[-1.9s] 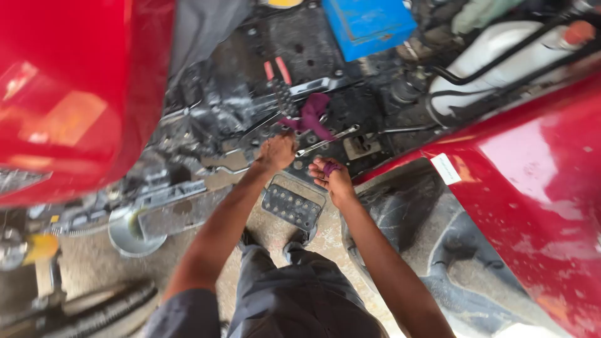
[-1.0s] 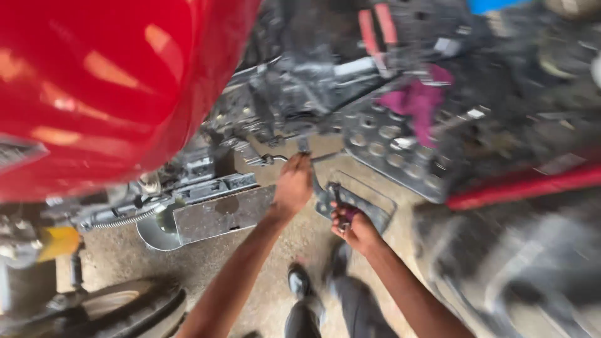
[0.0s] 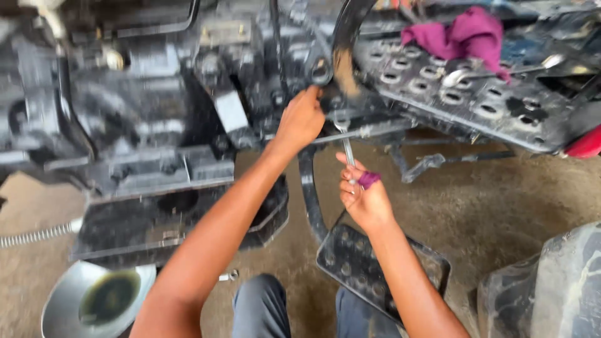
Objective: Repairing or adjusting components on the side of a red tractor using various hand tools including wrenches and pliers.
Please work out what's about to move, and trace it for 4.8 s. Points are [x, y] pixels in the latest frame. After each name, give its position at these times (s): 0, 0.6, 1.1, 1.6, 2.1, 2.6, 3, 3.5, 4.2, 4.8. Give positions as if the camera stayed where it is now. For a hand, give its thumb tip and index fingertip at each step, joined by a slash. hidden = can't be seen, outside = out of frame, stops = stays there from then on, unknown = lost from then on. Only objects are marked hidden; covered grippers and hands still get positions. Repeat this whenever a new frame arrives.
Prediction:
silver open-end wrench: [348, 153] [345, 158] [339, 156] [338, 153] [343, 158] [343, 151] [342, 140] [344, 139] [352, 156] [348, 150]
left hand: [316, 105]/[320, 87] [310, 109]/[321, 107] [316, 113]/[322, 110] [326, 117]/[324, 116] [343, 129]/[329, 119] [344, 128]/[334, 116] [344, 124]/[333, 115] [343, 118]/[334, 111] stops
right hand: [351, 168]/[341, 152] [347, 178]/[346, 163] [342, 176]/[343, 157] [341, 169]/[345, 152] [329, 182]/[339, 185] [307, 199]/[320, 195] [311, 183]/[328, 182] [312, 180]/[319, 177] [335, 123]/[365, 129] [355, 130]/[370, 142]

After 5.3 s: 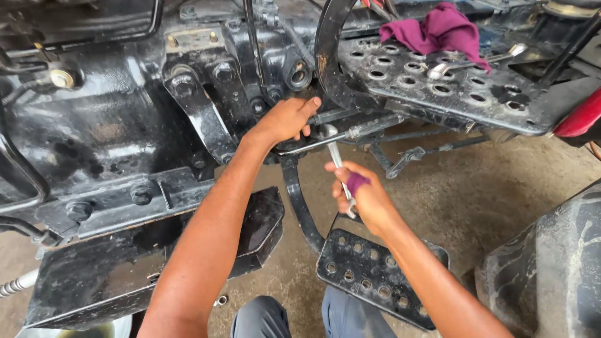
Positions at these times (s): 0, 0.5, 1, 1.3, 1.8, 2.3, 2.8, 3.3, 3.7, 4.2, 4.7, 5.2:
silver open-end wrench: [340, 169] [327, 157] [327, 147] [325, 149] [317, 150] [310, 149] [310, 144] [307, 140] [310, 143] [307, 144] [302, 144] [296, 131]
left hand: [319, 98]/[313, 116] [313, 111]/[312, 120] [312, 109]/[316, 113] [332, 127]/[311, 119] [325, 129]/[298, 124] [311, 134]/[292, 114] [310, 131]/[298, 110] [309, 128]/[298, 110] [312, 131]/[300, 111] [309, 132]/[291, 110] [305, 130]/[292, 113] [312, 147]/[296, 124]
right hand: [338, 170]/[327, 170] [320, 157]/[313, 152] [319, 149]/[317, 141] [317, 149]/[327, 130] [331, 139]/[335, 144] [336, 139]/[337, 147] [318, 137]/[316, 135] [310, 136]/[304, 140] [314, 136]/[307, 147] [314, 138]/[317, 141] [299, 147]/[305, 131] [289, 136]/[292, 133]

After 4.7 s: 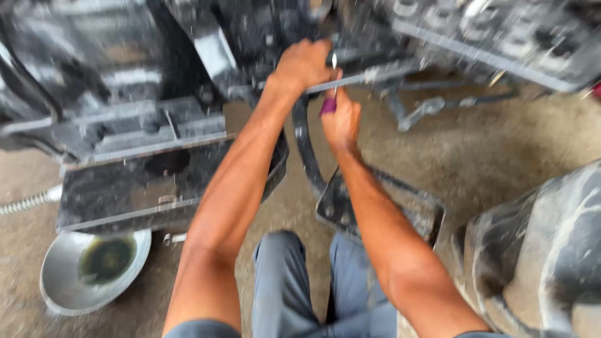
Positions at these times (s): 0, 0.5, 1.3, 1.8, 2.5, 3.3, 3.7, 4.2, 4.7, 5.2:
silver open-end wrench: [335, 89] [328, 73] [355, 106] [363, 99] [376, 119] [456, 85] [478, 80] [474, 87] [486, 81] [480, 76]
left hand: [341, 73]/[328, 51] [347, 93]/[331, 65] [349, 55]/[334, 47] [339, 27]/[342, 38] [359, 30]/[365, 37] [409, 103]/[421, 77] [409, 69]/[410, 54] [437, 56]/[429, 43] [441, 49]/[431, 36] [435, 51]/[425, 41]
right hand: [331, 92]/[339, 74] [320, 79]/[323, 76] [349, 102]/[340, 104] [361, 87]/[348, 91] [380, 95]/[369, 99] [450, 96]/[445, 87] [472, 88]/[466, 83] [466, 95]/[461, 87] [481, 86]/[475, 81] [471, 78]/[464, 89]

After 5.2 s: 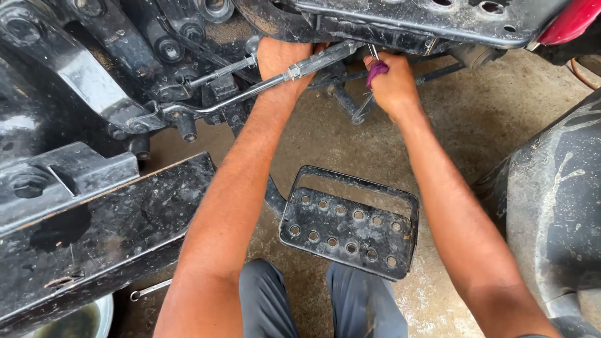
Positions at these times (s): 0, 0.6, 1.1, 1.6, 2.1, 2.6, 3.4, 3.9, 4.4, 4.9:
silver open-end wrench: [375, 54] [377, 53] [381, 53] [382, 54] [382, 55] [373, 75] [372, 51] [375, 52] [373, 56] [366, 53]
right hand: [366, 58]/[366, 69] [371, 63]/[364, 64] [376, 61]/[368, 60] [375, 57]/[368, 66] [376, 62]/[368, 66] [368, 73]/[365, 79] [367, 52]/[368, 44] [369, 54]/[367, 48] [367, 63]/[367, 53] [359, 53]/[358, 47]

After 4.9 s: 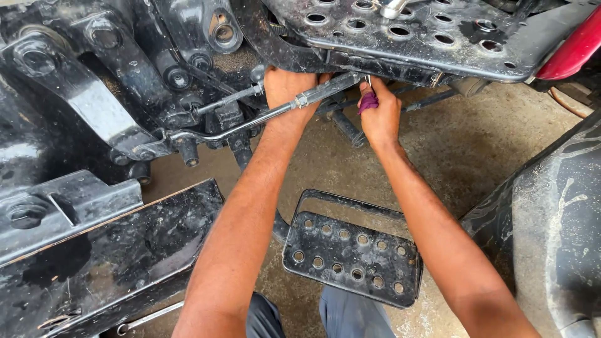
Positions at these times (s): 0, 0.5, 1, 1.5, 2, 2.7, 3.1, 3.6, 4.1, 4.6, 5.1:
silver open-end wrench: [369, 83] [373, 81] [371, 81] [369, 87] [360, 77] [340, 83] [339, 83] [333, 96] [328, 108] [322, 120] [344, 100]
left hand: [326, 72]/[316, 54] [324, 72]/[315, 59] [327, 69]/[315, 56] [329, 73]/[318, 62] [315, 61]/[301, 52] [270, 74]/[254, 76] [265, 74]/[250, 79] [245, 75]/[241, 80] [263, 75]/[252, 77] [269, 78]/[256, 78] [326, 101]/[328, 89]
right hand: [362, 82]/[361, 77] [369, 86]/[367, 82] [364, 79]/[361, 82] [346, 92]/[348, 97] [339, 82]/[346, 92] [321, 80]/[329, 82] [321, 76]/[328, 75] [319, 78]/[328, 79] [320, 83]/[324, 76] [319, 132]/[316, 134] [338, 107]/[338, 98]

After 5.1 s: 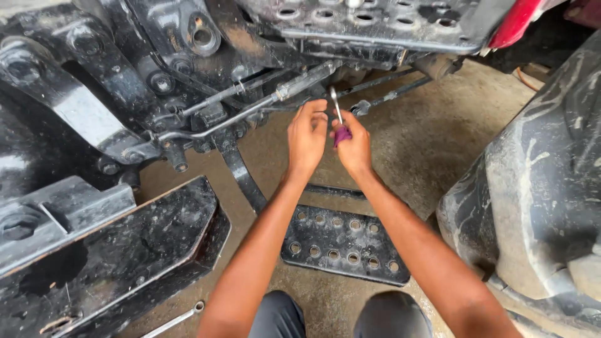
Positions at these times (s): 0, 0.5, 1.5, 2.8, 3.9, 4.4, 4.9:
silver open-end wrench: [339, 115] [341, 124] [337, 120] [324, 108] [327, 135] [326, 133] [312, 147]
left hand: [321, 118]/[322, 105] [339, 81]/[334, 76] [298, 75]/[306, 75] [306, 83]/[312, 84] [295, 73]/[309, 64] [308, 76]/[318, 75] [294, 200]/[286, 204]
right hand: [333, 122]/[332, 113] [338, 119]/[332, 115] [333, 100]/[326, 93] [324, 103]/[324, 106] [324, 132]/[323, 129] [323, 133]/[321, 130] [304, 149]/[304, 132]

